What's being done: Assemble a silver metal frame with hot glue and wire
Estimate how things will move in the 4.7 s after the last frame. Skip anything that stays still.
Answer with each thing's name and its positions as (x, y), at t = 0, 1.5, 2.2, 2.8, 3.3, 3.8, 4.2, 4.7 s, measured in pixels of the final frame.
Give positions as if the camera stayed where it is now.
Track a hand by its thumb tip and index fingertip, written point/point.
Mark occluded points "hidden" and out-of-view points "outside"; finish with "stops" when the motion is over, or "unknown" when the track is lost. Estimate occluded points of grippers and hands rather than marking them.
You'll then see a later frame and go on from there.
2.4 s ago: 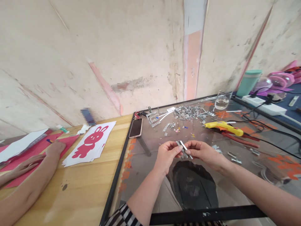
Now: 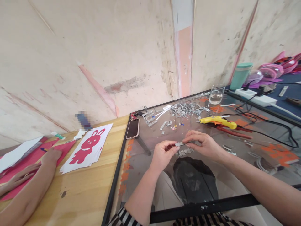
silver metal strip: (178, 146) (176, 150) (180, 156) (176, 150) (176, 149) (177, 147) (177, 146) (177, 150)
silver metal strip: (184, 143) (188, 137) (187, 138) (186, 143) stops
left hand: (179, 148)/(178, 144) (175, 144)/(175, 140) (183, 155)/(181, 152) (178, 147)/(176, 145) (177, 148)/(176, 144) (178, 148)/(178, 144) stops
right hand: (187, 144)/(183, 143) (191, 136)/(187, 136) (190, 141)/(186, 139) (189, 144)/(185, 144) (188, 142)/(185, 141) (188, 145)/(184, 143) stops

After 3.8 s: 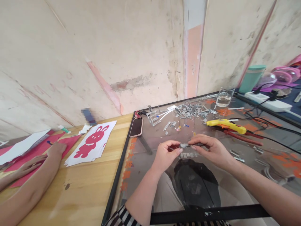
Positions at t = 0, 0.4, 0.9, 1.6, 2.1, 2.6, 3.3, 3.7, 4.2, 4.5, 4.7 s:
silver metal strip: (182, 148) (182, 148) (182, 152) (185, 156) (186, 157) (183, 151) (184, 150) (182, 146) (180, 148) (178, 150) (174, 147)
silver metal strip: (188, 145) (188, 145) (189, 145) (190, 146) (185, 147) (182, 146) (185, 147) (188, 145) (193, 139) (194, 137) (198, 135)
left hand: (183, 150)/(182, 146) (183, 150)/(183, 146) (184, 150)/(184, 146) (185, 150)/(185, 145) (186, 149)/(185, 147) (182, 146)/(182, 144) (183, 147)/(181, 142) (185, 150)/(181, 139) (180, 147)/(180, 139) (176, 144)/(177, 139) (173, 142)/(174, 138)
right hand: (193, 147)/(189, 145) (193, 147)/(189, 145) (191, 146)/(188, 145) (192, 144)/(190, 143) (188, 146)/(190, 149) (186, 151)/(185, 148) (188, 148)/(182, 147) (192, 145)/(190, 145) (199, 139)/(197, 139) (201, 137)/(198, 137) (204, 135)/(202, 135)

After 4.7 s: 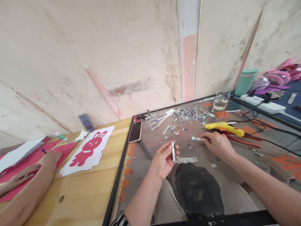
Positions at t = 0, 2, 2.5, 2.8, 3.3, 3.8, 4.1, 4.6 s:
yellow hot glue gun: (224, 127) (216, 126) (221, 116) (206, 123) (204, 132) (203, 135) (202, 137) (201, 137)
left hand: (173, 147)/(174, 143) (171, 146)/(171, 143) (171, 145)/(172, 144) (172, 146)/(174, 145) (173, 146)/(175, 147) (173, 147)/(175, 147) (175, 148)/(177, 148) (176, 149)/(177, 150)
right hand: (204, 138)/(201, 138) (210, 122)/(211, 119) (228, 120)/(228, 116) (208, 128)/(208, 129) (206, 140)/(203, 144) (205, 138)/(202, 144) (204, 140)/(202, 146) (203, 140)/(202, 146)

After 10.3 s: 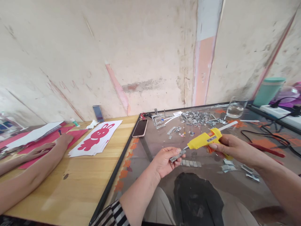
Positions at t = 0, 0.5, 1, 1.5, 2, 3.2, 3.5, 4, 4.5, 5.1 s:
yellow hot glue gun: (207, 139) (208, 140) (208, 139) (220, 132) (217, 135) (215, 136) (215, 136) (215, 136) (215, 137) (216, 134)
right hand: (211, 145)/(210, 152) (211, 147)/(210, 153) (210, 145)/(210, 151) (221, 139)/(225, 141) (220, 142)/(222, 142) (218, 141)/(224, 143) (219, 141)/(225, 142) stops

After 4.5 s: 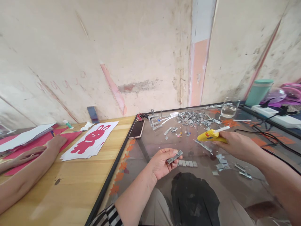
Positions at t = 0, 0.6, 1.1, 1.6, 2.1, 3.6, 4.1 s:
silver metal strip: (174, 157) (175, 157) (182, 146) (180, 147) stops
silver metal strip: (203, 146) (203, 146) (203, 146) (203, 146) (205, 144) (188, 177) (189, 177)
yellow hot glue gun: (210, 136) (211, 134) (215, 130) (214, 131) (214, 130) (205, 152) (206, 153)
left hand: (178, 153)/(177, 154) (178, 152)/(178, 152) (180, 144)/(181, 145) (186, 145)/(188, 146) (199, 146)/(199, 146) (187, 180)/(187, 179) (188, 180)/(188, 179)
right hand: (213, 140)/(221, 143) (214, 139)/(220, 140) (218, 136)/(220, 136) (217, 136)/(219, 137) (217, 135)/(218, 135) (210, 157)/(213, 160) (210, 157)/(214, 160)

